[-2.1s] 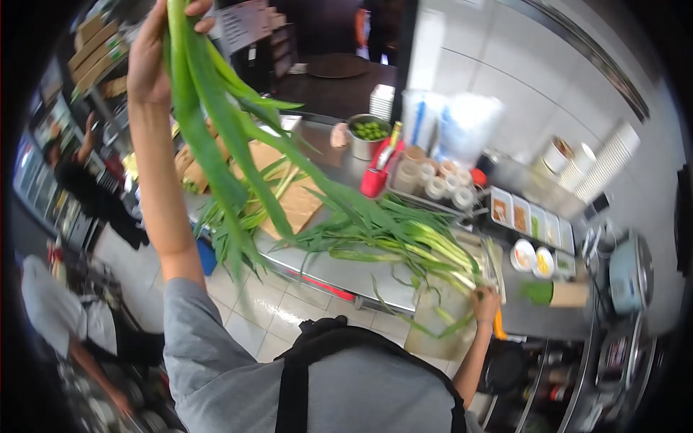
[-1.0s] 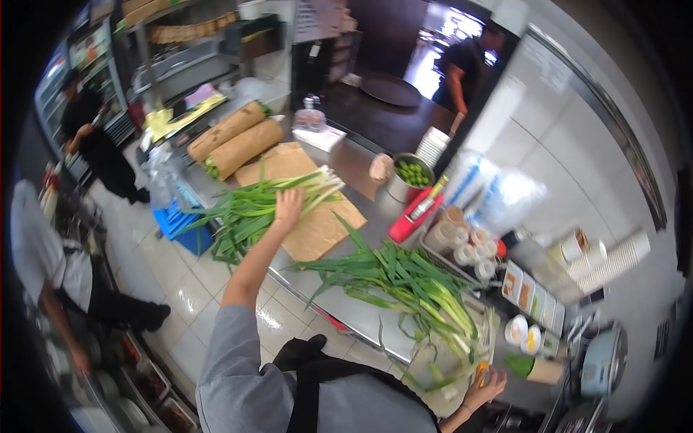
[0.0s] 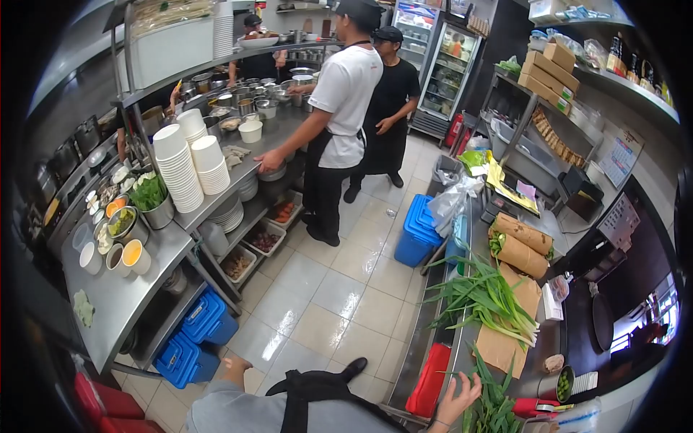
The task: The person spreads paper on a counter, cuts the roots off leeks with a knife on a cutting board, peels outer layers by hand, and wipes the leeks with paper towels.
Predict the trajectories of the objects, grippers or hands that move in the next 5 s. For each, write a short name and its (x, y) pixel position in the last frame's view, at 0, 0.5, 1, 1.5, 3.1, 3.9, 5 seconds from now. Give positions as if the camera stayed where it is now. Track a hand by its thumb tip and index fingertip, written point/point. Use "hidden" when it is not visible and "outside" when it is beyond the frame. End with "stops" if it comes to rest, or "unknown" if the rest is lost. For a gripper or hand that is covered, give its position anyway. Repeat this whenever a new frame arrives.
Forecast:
left hand: (252, 368)/(233, 357) (263, 339)/(254, 328) (252, 340)/(245, 335) (257, 334)/(252, 330) (381, 334)/(388, 330) outside outside
right hand: (454, 383)/(462, 378) (564, 350)/(578, 333) outside outside unknown

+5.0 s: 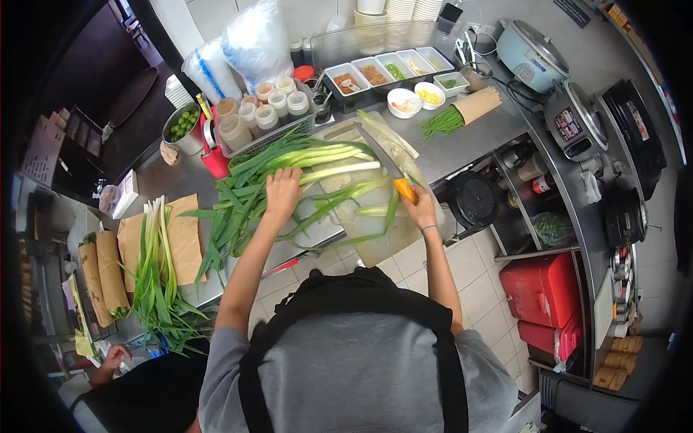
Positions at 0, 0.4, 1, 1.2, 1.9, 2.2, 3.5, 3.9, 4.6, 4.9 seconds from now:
orange-handled knife: (394, 175) (391, 167) (390, 162) (385, 163) (391, 177) stops
long leek with green leaves: (300, 180) (298, 188) (264, 142) (253, 113) (312, 136) (310, 158) (237, 205) (279, 181) (283, 174) (253, 163)
left hand: (295, 189)/(298, 176) (298, 199)/(298, 184) (270, 154)/(270, 142) (268, 118)/(268, 105) (329, 146)/(327, 115) (320, 173)/(323, 136) (239, 219)/(249, 189) (274, 186)/(288, 168) (278, 180)/(291, 161) (256, 169)/(265, 148)
right hand: (404, 199)/(409, 188) (397, 191)/(403, 176) (396, 185)/(401, 169) (390, 188)/(396, 172) (340, 150)/(339, 139) (317, 155)/(323, 150) (413, 162)/(412, 159) (379, 132)/(375, 132) (374, 133)/(369, 132) (361, 162)/(357, 161)

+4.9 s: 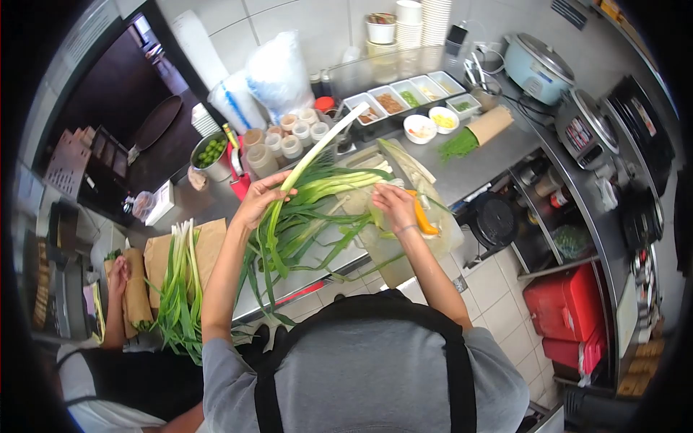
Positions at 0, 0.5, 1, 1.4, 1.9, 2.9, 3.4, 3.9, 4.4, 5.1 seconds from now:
long leek with green leaves: (284, 188) (129, 272) (172, 274) (173, 269) (169, 274) (169, 274) (169, 274) (169, 274) (169, 274) hidden
long leek with green leaves: hidden hidden hidden hidden (305, 191) (293, 207) (277, 207) (283, 205) (275, 203) (228, 186)
left hand: (285, 195)/(293, 175) (149, 276)/(138, 246) (172, 285)/(161, 272) (172, 283)/(157, 270) (319, 199)/(321, 188) (298, 214)/(299, 204) (285, 210)/(285, 200) (290, 208)/(288, 200) (284, 206)/(284, 196) (232, 192)/(230, 181)
right hand: (381, 187)/(378, 186) (400, 205)/(401, 190) (403, 199)/(405, 199) (393, 184)/(390, 180) (354, 186)/(352, 181) (390, 187)/(391, 185) (430, 159)/(431, 155) (355, 178)/(354, 171) (341, 177)/(339, 176) (384, 199)/(387, 194)

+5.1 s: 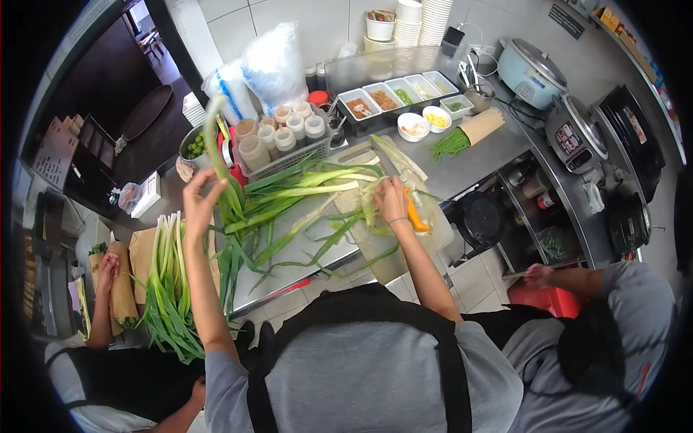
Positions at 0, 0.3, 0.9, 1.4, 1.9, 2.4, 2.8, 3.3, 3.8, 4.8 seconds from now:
long leek with green leaves: (223, 176) (197, 160) (56, 259) (131, 269) (154, 262) stops
long leek with green leaves: hidden hidden (282, 196) (291, 186) (301, 198) (295, 204) (289, 207) (294, 190) (317, 191) (283, 240)
left hand: (225, 183)/(223, 172) (197, 160)/(195, 148) (35, 250)/(30, 224) (137, 256)/(137, 248) (153, 260)/(152, 253) (161, 265)/(155, 254) (161, 263)/(157, 261) (266, 193)/(265, 176) (316, 202)/(314, 190) (282, 248)/(283, 237)
right hand: (377, 195)/(380, 190) (351, 192)/(346, 177) (332, 185)/(327, 178) (348, 182)/(345, 172) (351, 191)/(348, 184) (333, 197)/(329, 189) (328, 194)/(325, 186) (329, 170)/(323, 164) (327, 185)/(329, 174) (394, 152)/(392, 157)

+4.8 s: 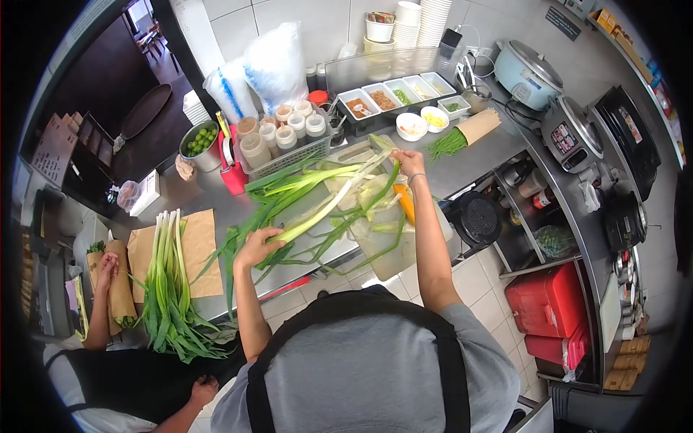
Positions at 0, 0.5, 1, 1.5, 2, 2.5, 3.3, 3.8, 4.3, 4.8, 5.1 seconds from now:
long leek with green leaves: (284, 237) (283, 231) (304, 224) (312, 222) (316, 222) (247, 193) (143, 271) (155, 262) stops
long leek with green leaves: hidden hidden hidden hidden hidden hidden hidden (294, 184) (297, 184) (289, 184) (270, 170)
left hand: (284, 244)/(284, 234) (287, 237)/(285, 225) (301, 234)/(304, 222) (307, 233)/(312, 220) (312, 232)/(314, 219) (247, 205)/(246, 186) (144, 265)/(141, 261) (153, 265)/(142, 255) (299, 198)/(297, 183) (293, 187)/(296, 180) (270, 168)/(279, 165)
right hand: (393, 151)/(391, 155) (373, 182)/(378, 174) (366, 171)/(366, 170) (375, 170)/(371, 169) (377, 168)/(373, 166) (379, 181)/(379, 171) (383, 181)/(385, 175) (384, 174)/(385, 165) (339, 175)/(336, 172) (368, 173)/(371, 166) (381, 185)/(367, 168)

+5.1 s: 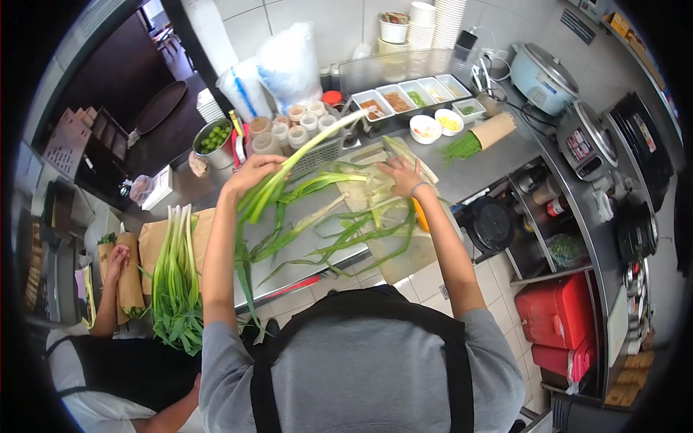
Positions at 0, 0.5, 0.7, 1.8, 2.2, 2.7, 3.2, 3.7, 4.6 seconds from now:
long leek with green leaves: (280, 170) (318, 151) (328, 154) (305, 210) (294, 219) (262, 264) hidden hidden hidden
left hand: (280, 169)/(290, 165) (310, 150)/(323, 148) (324, 157)/(333, 150) (305, 221)/(306, 200) (305, 226)/(307, 208) (286, 270)/(267, 249) outside outside outside
right hand: (392, 188)/(379, 170) (335, 154)/(332, 148) (340, 148)/(338, 142) (421, 206)/(425, 201) (420, 199)/(430, 188) (420, 136)/(428, 114) (165, 290)/(143, 274) unknown

